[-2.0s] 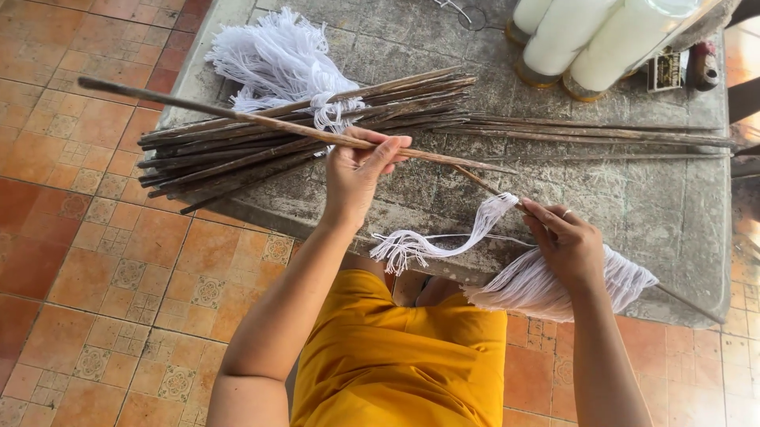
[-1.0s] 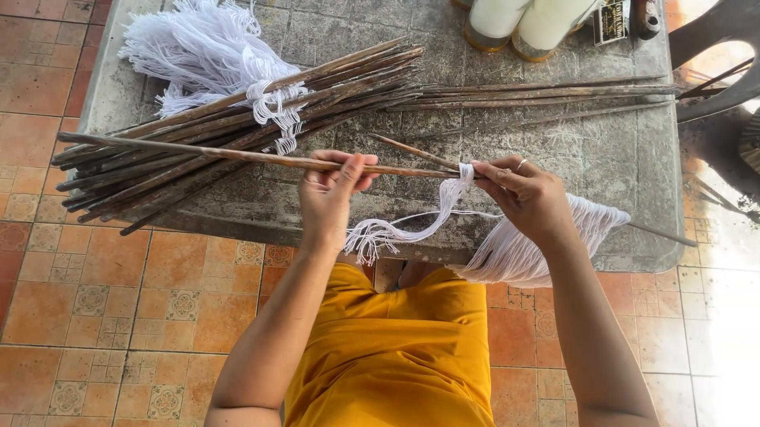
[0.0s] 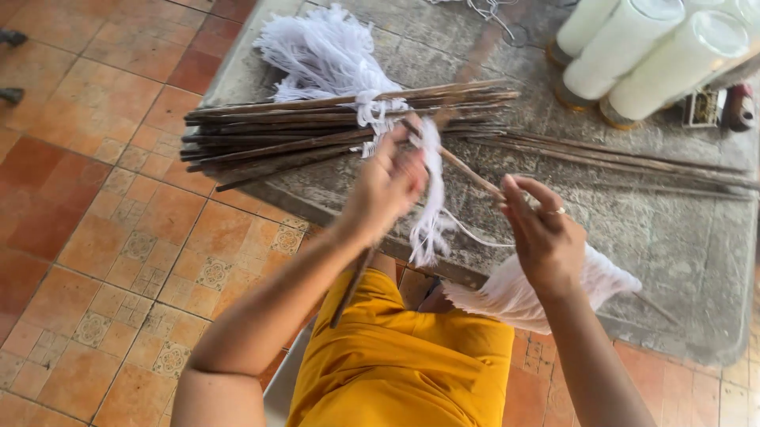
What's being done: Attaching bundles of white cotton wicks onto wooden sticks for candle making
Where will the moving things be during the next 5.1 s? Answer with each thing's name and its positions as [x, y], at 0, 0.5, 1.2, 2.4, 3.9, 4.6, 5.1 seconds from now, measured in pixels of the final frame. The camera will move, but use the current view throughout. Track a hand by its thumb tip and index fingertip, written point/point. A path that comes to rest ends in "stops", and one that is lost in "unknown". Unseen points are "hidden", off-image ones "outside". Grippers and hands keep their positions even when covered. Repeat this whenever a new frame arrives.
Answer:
pointed brown wooden stick: [410, 178] [214, 26] [365, 96] stops
small white wick bundle: [431, 202] [332, 50] [352, 68] stops
thin wooden wick-holding stick: [540, 219] [487, 286] [560, 297] [507, 202] [497, 196] [490, 199] [499, 205]
large white wick bundle: [540, 291] [546, 300] [584, 311] [521, 269] [519, 266] [519, 271] [520, 272]
left hand: [418, 157]/[417, 133] [343, 17]/[352, 12] [451, 282]/[459, 249] [473, 181]/[473, 174] [474, 207]/[479, 210] [493, 208]/[471, 175] [480, 241]/[465, 207]
right hand: [508, 205]/[503, 185] [434, 287]/[422, 268] [471, 283]/[461, 250] [509, 219]/[509, 204] [507, 220]/[503, 193] [497, 216]/[475, 184] [486, 214]/[477, 182]

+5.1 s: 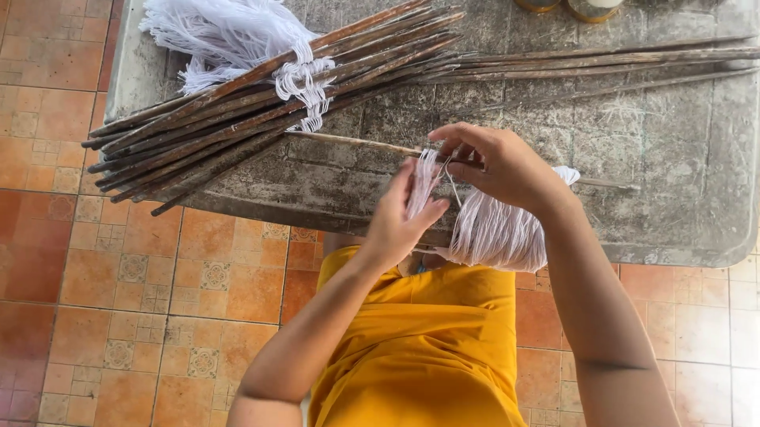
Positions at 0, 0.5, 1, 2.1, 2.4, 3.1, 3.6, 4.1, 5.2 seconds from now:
small white wick bundle: [422, 190] [429, 205] [425, 206] [424, 196] [423, 196] [423, 196] [421, 197] [416, 197] [414, 196]
left hand: [449, 204]/[428, 166] [415, 267]/[430, 247] [415, 179]/[419, 185] [418, 184]/[414, 180] [419, 176]/[413, 171] [417, 175]/[415, 172] [423, 183]/[410, 183] [426, 187]/[421, 169] [420, 178]/[416, 176]
right hand: [450, 171]/[430, 139] [472, 173]/[448, 153] [434, 176]/[432, 163] [433, 169]/[429, 148] [433, 170]/[429, 149] [433, 171]/[426, 145] [433, 170]/[424, 141] [430, 169]/[424, 139] [432, 177]/[419, 137]

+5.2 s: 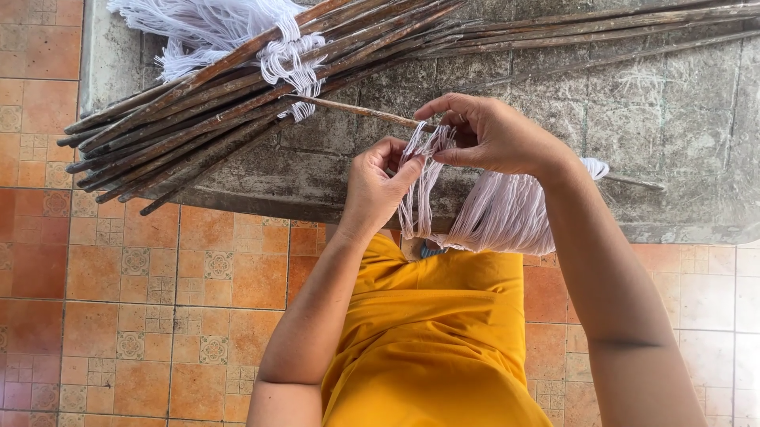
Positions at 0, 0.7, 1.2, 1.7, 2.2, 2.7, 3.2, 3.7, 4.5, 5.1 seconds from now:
left hand: [422, 161]/[418, 159] [422, 166]/[415, 159] [431, 167]/[431, 149] [431, 163]/[423, 159] [420, 156]/[420, 156] [424, 160]/[422, 158] [426, 160]/[420, 163] [434, 159]/[431, 158] [408, 156]/[403, 165] [353, 112]/[382, 98]
right hand: [436, 160]/[421, 117] [440, 153]/[424, 117] [440, 150]/[428, 114] [438, 150]/[424, 115] [447, 156]/[427, 114] [445, 156]/[425, 114] [442, 148]/[426, 110] [441, 148]/[425, 112] [443, 142]/[445, 140] [456, 176]/[449, 149]

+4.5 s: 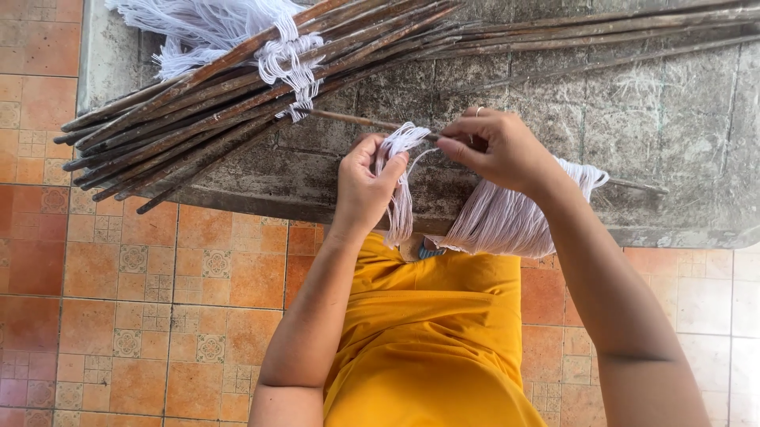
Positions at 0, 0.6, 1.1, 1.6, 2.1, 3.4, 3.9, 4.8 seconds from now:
thin wooden wick-holding stick: [477, 146] [464, 146] [480, 140] [463, 134] stops
large white wick bundle: [511, 213] [516, 218] [526, 204] [520, 204] stops
small white wick bundle: [399, 184] [405, 190] [417, 211] [404, 193] [402, 182] stops
left hand: [405, 157]/[399, 166] [349, 113]/[379, 99] [402, 292]/[394, 305] [415, 165]/[411, 157] [401, 161]/[398, 152] [408, 163]/[407, 159] [404, 158]/[403, 160] [404, 161]/[395, 164]
right hand: [440, 143]/[442, 142] [452, 178]/[446, 151] [444, 137]/[438, 130] [421, 157]/[414, 118] [417, 147]/[414, 117] [417, 145]/[414, 115] [421, 150]/[415, 112] [418, 146]/[408, 107]

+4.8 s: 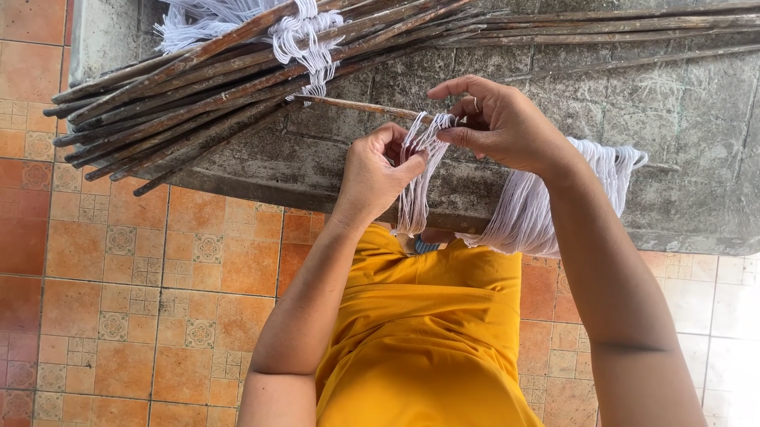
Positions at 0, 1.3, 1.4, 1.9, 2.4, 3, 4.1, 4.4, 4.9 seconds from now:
thin wooden wick-holding stick: [484, 128] [480, 124] [482, 124] [484, 123] [509, 134] [557, 162] [543, 153] [535, 154] [490, 194]
large white wick bundle: [540, 199] [540, 199] [541, 199] [543, 197] [555, 205] [593, 216] [568, 222] [563, 223] [589, 247]
small white wick bundle: [416, 174] [414, 170] [416, 170] [414, 168] [433, 168] [426, 223] [447, 184] [446, 186] [441, 205]
pointed gray-brown wooden stick: hidden hidden hidden hidden hidden [629, 32] [201, 192] [212, 180] [417, 197]
left hand: [423, 154]/[414, 156] [436, 149]/[421, 154] [433, 147]/[418, 155] [434, 145]/[418, 146] [437, 200]/[429, 169] [567, 70]/[584, 58] [289, 180]/[285, 173] [313, 171]/[309, 167] [428, 209]/[432, 184]
right hand: [440, 139]/[431, 97] [447, 138]/[433, 97] [446, 139]/[435, 98] [445, 137]/[433, 97] [487, 145]/[485, 119] [528, 161]/[531, 153] [519, 154]/[517, 144] [511, 157]/[509, 144] [462, 186]/[436, 174]

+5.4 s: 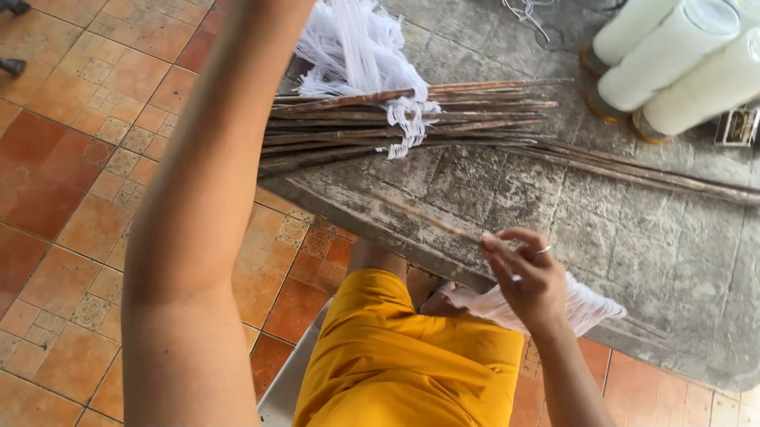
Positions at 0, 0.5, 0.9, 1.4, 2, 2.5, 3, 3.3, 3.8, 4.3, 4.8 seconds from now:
thin wooden wick-holding stick: [517, 263] [501, 261] [532, 263] [480, 210] [542, 212] [536, 205] [531, 204] [527, 204] [527, 213] stops
large white wick bundle: [552, 304] [537, 301] [548, 302] [547, 271] [508, 255] [516, 257] [513, 254] [509, 255] [516, 260] stops
small white wick bundle: [354, 42] [386, 64] [393, 66] stops
pointed gray-brown wooden stick: [421, 167] [384, 99] stops
left hand: outside/[381, 9] [433, 126]/[435, 90] [487, 243]/[484, 220] [459, 209]/[466, 199] [519, 205]/[519, 198] [521, 229]/[511, 219] [504, 207]/[506, 190] [497, 207]/[502, 205] [483, 219]/[487, 230] [465, 228]/[459, 208] [490, 223]/[486, 213]
right hand: [489, 252]/[483, 239] [475, 256]/[467, 243] [489, 250]/[483, 239] [625, 267]/[626, 246] [525, 224]/[530, 192] [519, 214]/[526, 189] [524, 214]/[526, 193] [523, 217]/[524, 190] [515, 220]/[515, 200] [523, 222]/[502, 183] [509, 212]/[490, 185]

